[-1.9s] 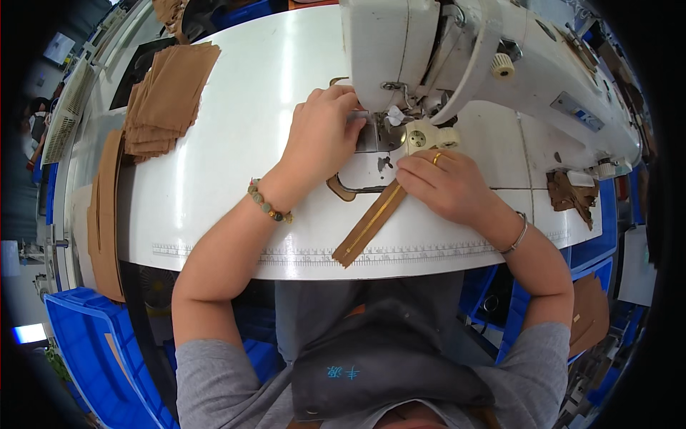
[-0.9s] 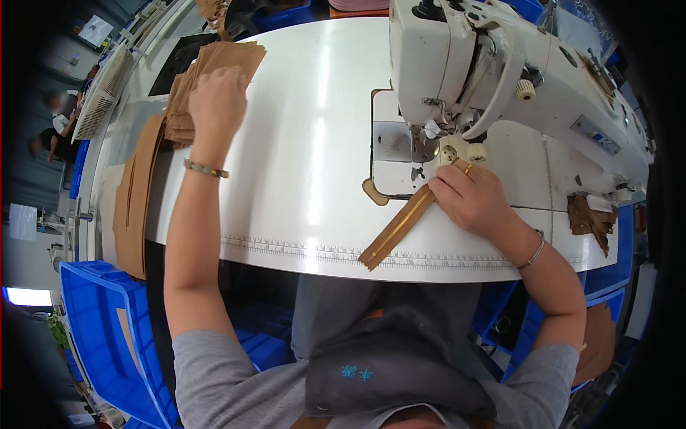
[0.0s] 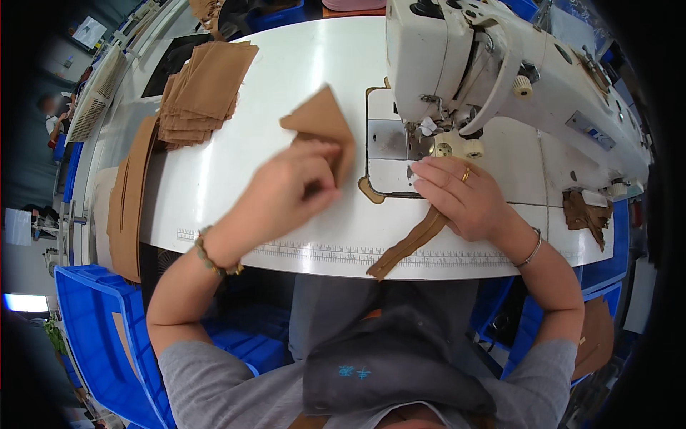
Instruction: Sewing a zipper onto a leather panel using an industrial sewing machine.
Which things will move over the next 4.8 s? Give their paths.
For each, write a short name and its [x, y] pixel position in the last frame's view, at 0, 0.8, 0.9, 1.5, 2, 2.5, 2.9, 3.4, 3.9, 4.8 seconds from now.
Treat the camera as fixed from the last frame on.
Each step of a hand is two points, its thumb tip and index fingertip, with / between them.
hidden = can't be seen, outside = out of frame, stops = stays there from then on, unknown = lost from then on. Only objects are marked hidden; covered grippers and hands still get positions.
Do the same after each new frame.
brown zipper with gold teeth: [420, 234] [445, 234] [446, 232] [454, 203] [454, 195] [454, 182] [447, 209] [435, 202] [433, 200] [438, 190]
brown rectangular lining fabric: [325, 131] [420, 217] [419, 217] [420, 214] [429, 220] [432, 219] [435, 221] [437, 219] [441, 221] [439, 213]
left hand: [330, 197]/[320, 188] [372, 190]/[385, 175] [383, 201]/[397, 188] [380, 199]/[394, 184] [388, 210]/[401, 186] [387, 208]/[405, 174] [397, 213]/[418, 160] [388, 201]/[411, 162] [390, 201]/[410, 160] [391, 190]/[408, 160]
right hand: [430, 202]/[421, 185] [435, 195]/[417, 181] [435, 198]/[423, 183] [447, 151]/[434, 138] [487, 203]/[480, 191] [492, 175]/[486, 166] [443, 187]/[436, 170] [437, 184]/[429, 166] [433, 179]/[437, 177] [433, 164]/[428, 155]

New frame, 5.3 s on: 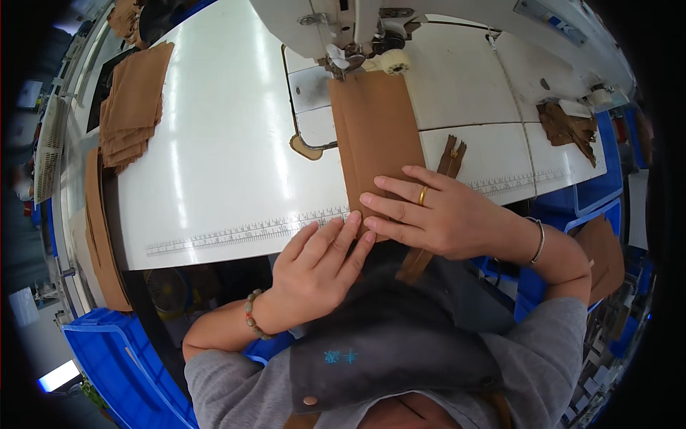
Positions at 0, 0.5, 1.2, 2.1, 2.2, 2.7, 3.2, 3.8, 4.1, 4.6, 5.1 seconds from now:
brown zipper with gold teeth: [434, 209] [438, 212] [392, 149] [377, 159] [378, 158] [373, 155] [373, 160] [377, 154] [377, 151] [377, 151] [365, 147]
brown rectangular lining fabric: [378, 152] [382, 154] [388, 154] [387, 156] [388, 156] [387, 156] [389, 163] [394, 158] [393, 155] [392, 154] [393, 147]
left hand: [344, 252]/[368, 231] [354, 157]/[346, 108] [358, 165]/[345, 114] [350, 168]/[343, 113] [350, 169]/[344, 113] [346, 166]/[341, 100] [351, 175]/[344, 108] [353, 168]/[348, 101] [356, 161]/[346, 97] [356, 166]/[349, 100] [356, 197]/[369, 163]
right hand: [399, 236]/[375, 216] [413, 234]/[385, 216] [369, 141]/[358, 125] [378, 135]/[362, 120] [379, 132]/[362, 113] [374, 141]/[355, 115] [378, 152]/[358, 121] [384, 144]/[360, 111] [381, 141]/[359, 107] [393, 145]/[388, 131] [389, 238]/[377, 221]

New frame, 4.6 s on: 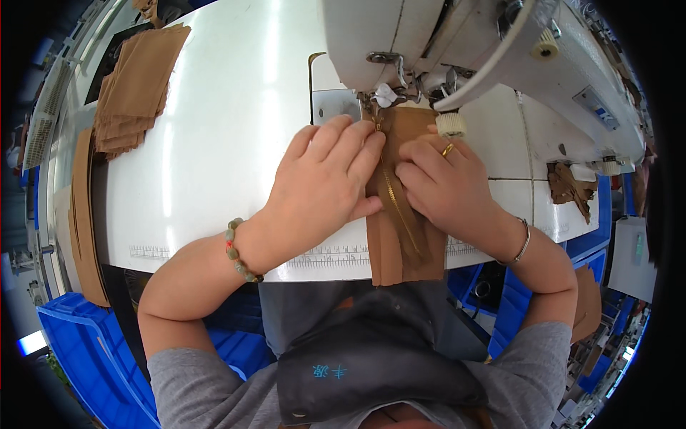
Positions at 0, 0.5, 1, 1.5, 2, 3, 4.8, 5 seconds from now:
brown zipper with gold teeth: [390, 190] [380, 184] [380, 185] [378, 189] [377, 198] [386, 191] [385, 230] [385, 230]
brown leather panel with slot: [83, 221] [83, 221] [83, 221] [83, 221] [83, 221] [83, 206] [352, 255] [349, 244]
left hand: [365, 200]/[373, 133] [361, 232]/[382, 202] [367, 248]/[384, 214] [362, 248]/[380, 215] [357, 253]/[382, 220] [85, 219]/[81, 218] [362, 179]/[368, 129] unknown
right hand: [407, 185]/[406, 172] [388, 277]/[380, 262] [379, 278]/[379, 273] [395, 264]/[400, 241] [377, 192]/[372, 142] [382, 206]/[379, 140] [379, 205]/[379, 145] [381, 207]/[380, 150]

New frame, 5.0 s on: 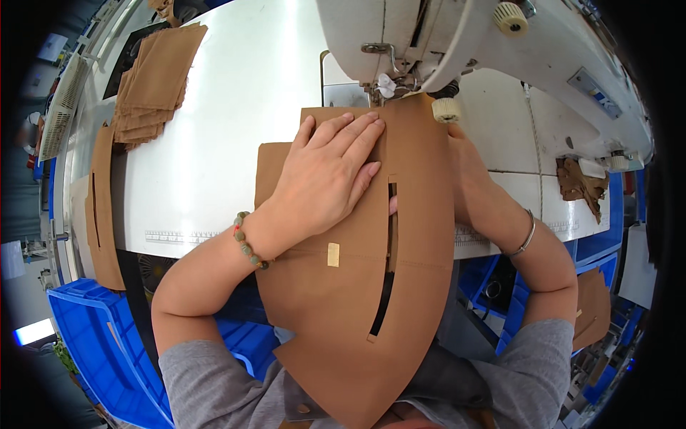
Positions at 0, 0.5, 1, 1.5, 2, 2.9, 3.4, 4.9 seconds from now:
brown zipper with gold teeth: [392, 220] [383, 189] [384, 186] stops
brown leather panel with slot: [358, 232] [351, 207] [345, 175] [342, 176] [345, 176] [340, 175] [338, 174] [351, 174]
right hand: [389, 197]/[389, 142] [398, 185]/[393, 143] [402, 180]/[380, 139] [399, 182]/[384, 144] [401, 181]/[383, 140] [401, 175]/[384, 139] [399, 181]/[383, 144] [392, 167]/[393, 121]

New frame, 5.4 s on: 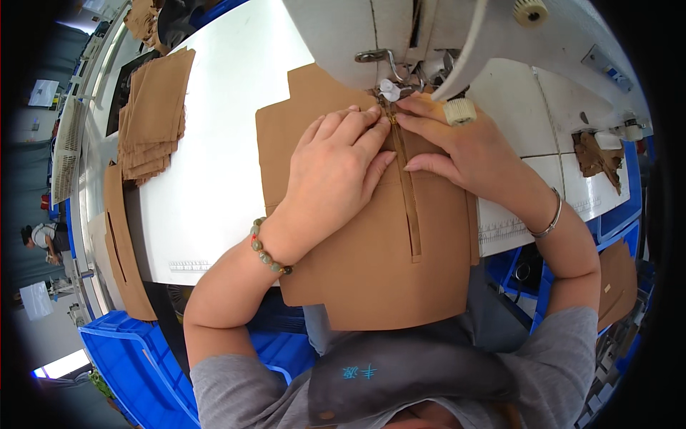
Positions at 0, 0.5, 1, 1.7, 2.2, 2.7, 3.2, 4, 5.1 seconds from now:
brown zipper with gold teeth: [407, 188] [408, 185] [405, 182] [405, 179] [405, 182] [409, 179] [411, 179] [408, 176] [408, 169]
brown rectangular lining fabric: [473, 225] [473, 225] [471, 188] [469, 194] [433, 231] [440, 218] [438, 211] [440, 210] [463, 153]
brown leather panel with slot: [367, 191] [367, 190] [366, 184] [365, 188] [366, 197] [364, 206] [357, 221] [357, 210] [365, 192]
left hand: [384, 153]/[383, 123] [382, 153]/[382, 124] [383, 149]/[382, 120] [398, 231]/[389, 173] [347, 281]/[363, 250] [346, 262]/[356, 240] [341, 274]/[347, 232] [348, 272]/[357, 238] [386, 303]/[399, 256]
right hand: [409, 167]/[406, 118] [410, 167]/[406, 119] [459, 68]/[454, 64] [471, 131]/[477, 127] [451, 259]/[451, 248] [437, 261]/[431, 251] [444, 261]/[433, 248] [431, 268]/[423, 256] [431, 278]/[422, 266]

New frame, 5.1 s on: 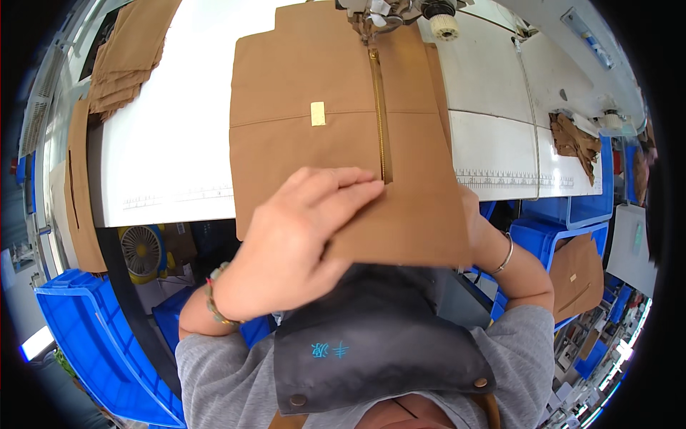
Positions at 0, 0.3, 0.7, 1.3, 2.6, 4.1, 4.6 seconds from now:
brown rectangular lining fabric: [441, 102] [440, 108] [441, 115] [441, 117] [443, 126] [448, 169] [447, 166]
left hand: [353, 241]/[370, 187] [360, 246]/[376, 197] [342, 244]/[371, 195] [348, 245]/[374, 199] [364, 160]/[365, 81] [368, 148]/[364, 64] [368, 143]/[365, 59]
right hand: [399, 229]/[390, 211] [401, 227]/[395, 207] [417, 231]/[396, 210] [415, 237]/[394, 218] [388, 230]/[397, 214] [386, 148]/[383, 71] [383, 141]/[382, 66]

